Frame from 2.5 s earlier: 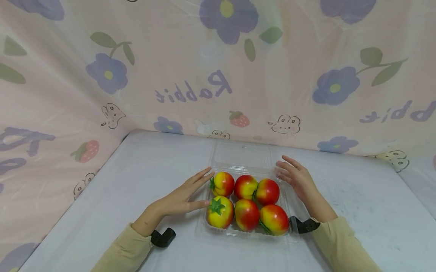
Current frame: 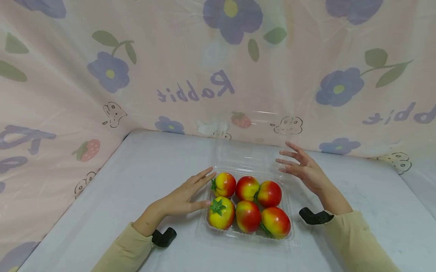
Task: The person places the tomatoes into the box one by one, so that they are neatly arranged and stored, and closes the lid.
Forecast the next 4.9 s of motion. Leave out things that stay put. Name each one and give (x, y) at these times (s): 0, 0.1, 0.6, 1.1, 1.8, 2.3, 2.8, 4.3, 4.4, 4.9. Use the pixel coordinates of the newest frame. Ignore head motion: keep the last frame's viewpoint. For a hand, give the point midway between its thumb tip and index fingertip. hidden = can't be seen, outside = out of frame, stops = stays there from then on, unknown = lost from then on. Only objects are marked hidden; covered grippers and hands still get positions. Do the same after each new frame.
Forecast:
clear plastic clamshell box with hinged lid: (249, 175) (249, 175) (251, 174) (252, 174) (254, 177) (255, 182) (255, 186) (256, 188) (256, 188) (256, 193)
right hand: (287, 152) (288, 153) (290, 149) (295, 144) (304, 142) (306, 148) (306, 151) (310, 160) (310, 161) (306, 169)

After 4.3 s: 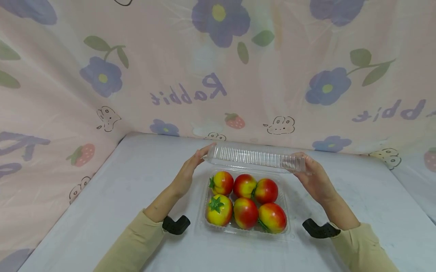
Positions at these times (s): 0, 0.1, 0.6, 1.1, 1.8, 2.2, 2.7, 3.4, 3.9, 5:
clear plastic clamshell box with hinged lid: (249, 187) (249, 187) (250, 192) (249, 197) (248, 200) (247, 200) (247, 200) (246, 199) (246, 197) (247, 194)
left hand: (210, 149) (211, 149) (213, 158) (215, 174) unknown
right hand: (300, 159) (300, 159) (297, 167) (295, 184) (289, 201) (291, 204) (293, 213) (293, 215) (293, 213) (293, 209)

